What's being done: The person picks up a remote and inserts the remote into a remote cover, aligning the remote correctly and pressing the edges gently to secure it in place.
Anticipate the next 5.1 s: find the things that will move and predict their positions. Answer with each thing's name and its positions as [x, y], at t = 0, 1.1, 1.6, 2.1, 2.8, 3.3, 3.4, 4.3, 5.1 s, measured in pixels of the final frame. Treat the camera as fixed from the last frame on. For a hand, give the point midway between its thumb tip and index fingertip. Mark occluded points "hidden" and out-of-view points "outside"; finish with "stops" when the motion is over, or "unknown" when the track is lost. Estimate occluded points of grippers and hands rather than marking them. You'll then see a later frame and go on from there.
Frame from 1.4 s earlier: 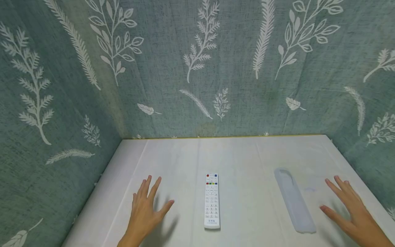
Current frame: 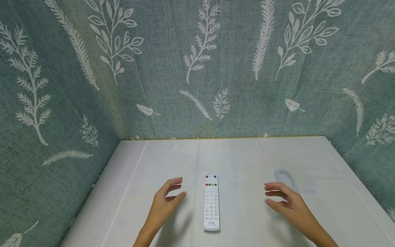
white remote control: [211, 202] [211, 202] [211, 202] [212, 201] [213, 197] [217, 196] [218, 196] [229, 193] [238, 191]
left hand: [181, 185] [196, 181] [199, 183] [200, 185] [201, 182] [205, 181] [206, 181] [215, 179] [222, 178]
right hand: [259, 191] [221, 197] [213, 201] [212, 201] [214, 195] [218, 196] [219, 195] [231, 193] [241, 195]

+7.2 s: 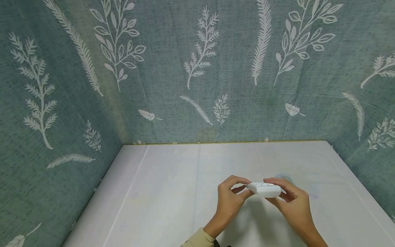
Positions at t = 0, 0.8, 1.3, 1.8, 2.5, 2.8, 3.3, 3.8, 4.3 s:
white remote control: [264, 189] [273, 172] [276, 168] [280, 162] [286, 158] [288, 157] [291, 161] [290, 164] [289, 167]
left hand: [248, 185] [261, 177] [265, 173] [270, 168] [276, 161] [277, 161] [280, 163] [281, 166] [279, 169]
right hand: [259, 187] [274, 170] [278, 161] [282, 153] [288, 147] [289, 147] [291, 151] [290, 154] [287, 157]

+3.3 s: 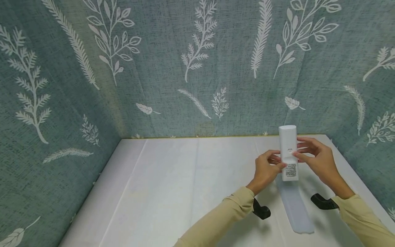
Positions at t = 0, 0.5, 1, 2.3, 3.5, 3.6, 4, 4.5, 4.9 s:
white remote control: [289, 156] [289, 159] [287, 162] [283, 162] stops
left hand: [278, 158] [279, 161] [277, 164] [274, 160] [272, 162] stops
right hand: [290, 146] [289, 149] [286, 152] [284, 160] [284, 183] [284, 184] [284, 183] [285, 183] [283, 174]

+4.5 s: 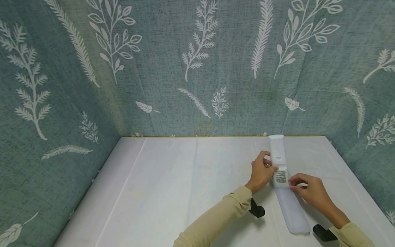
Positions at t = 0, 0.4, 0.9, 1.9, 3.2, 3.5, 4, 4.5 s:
white remote control: [278, 163] [279, 163] [281, 163] [279, 162] [261, 155] [254, 156] [243, 157] [239, 157]
translucent silicone remote cover: [289, 204] [289, 203] [290, 204] [286, 205] [261, 201] [255, 204] [247, 205] [238, 205]
left hand: [269, 162] [269, 160] [270, 162] [267, 167] [248, 162] [242, 163] [231, 165] [227, 167]
right hand: [283, 184] [282, 175] [283, 173] [280, 171] [262, 167] [256, 169] [246, 169] [240, 169]

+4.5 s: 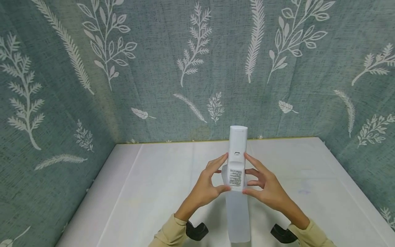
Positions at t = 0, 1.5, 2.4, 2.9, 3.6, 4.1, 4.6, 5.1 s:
white remote control: [236, 161] [231, 158] [230, 157] [229, 156] stops
translucent silicone remote cover: [237, 209] [230, 205] [230, 205] [230, 204] stops
left hand: [224, 171] [219, 166] [219, 168] [217, 166] stops
right hand: [238, 172] [233, 169] [232, 169] [232, 168] [231, 168] stops

